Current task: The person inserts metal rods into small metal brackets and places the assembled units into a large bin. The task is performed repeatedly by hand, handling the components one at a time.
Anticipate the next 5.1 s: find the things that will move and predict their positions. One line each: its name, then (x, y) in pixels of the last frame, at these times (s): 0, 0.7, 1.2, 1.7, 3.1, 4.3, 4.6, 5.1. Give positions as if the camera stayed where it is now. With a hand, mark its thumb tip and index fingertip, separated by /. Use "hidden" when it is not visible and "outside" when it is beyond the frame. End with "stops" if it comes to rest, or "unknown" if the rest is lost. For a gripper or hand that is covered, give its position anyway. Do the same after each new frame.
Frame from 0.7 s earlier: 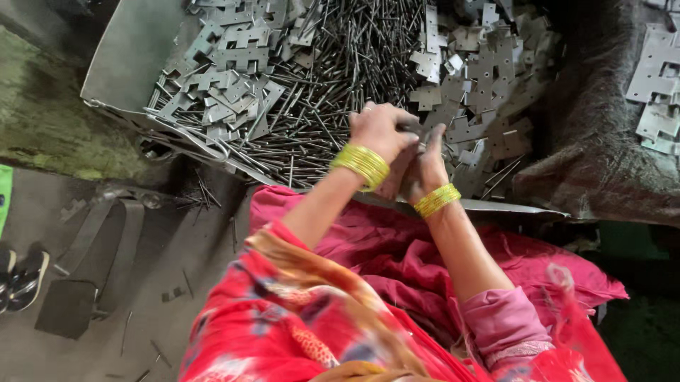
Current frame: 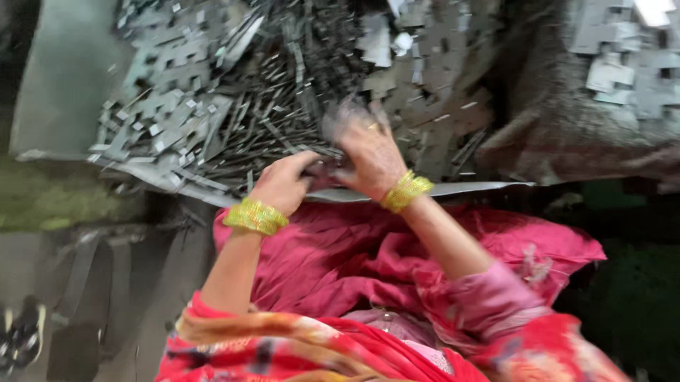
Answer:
metal hinge bracket: (327, 170) (668, 19) hidden hidden hidden hidden hidden hidden
metal hinge bracket: hidden hidden (357, 127) (365, 115) (425, 148) (395, 142) (365, 191) outside
small metal hinge leaf: hidden hidden hidden hidden (313, 152) (377, 163) hidden hidden
thin metal rod: hidden hidden (337, 135) (250, 177) hidden hidden hidden hidden
left hand: (310, 179)/(320, 160) (359, 165)/(358, 155) (337, 144)/(330, 134) (263, 169)/(257, 155) (300, 146)/(299, 140) (378, 170)/(382, 165) (352, 192)/(348, 173) (338, 172)/(333, 155)
right hand: (338, 160)/(347, 127) outside (389, 117)/(368, 127) (349, 118)/(351, 119) (425, 127)/(417, 125) (393, 128)/(416, 101) (389, 200)/(380, 183) outside

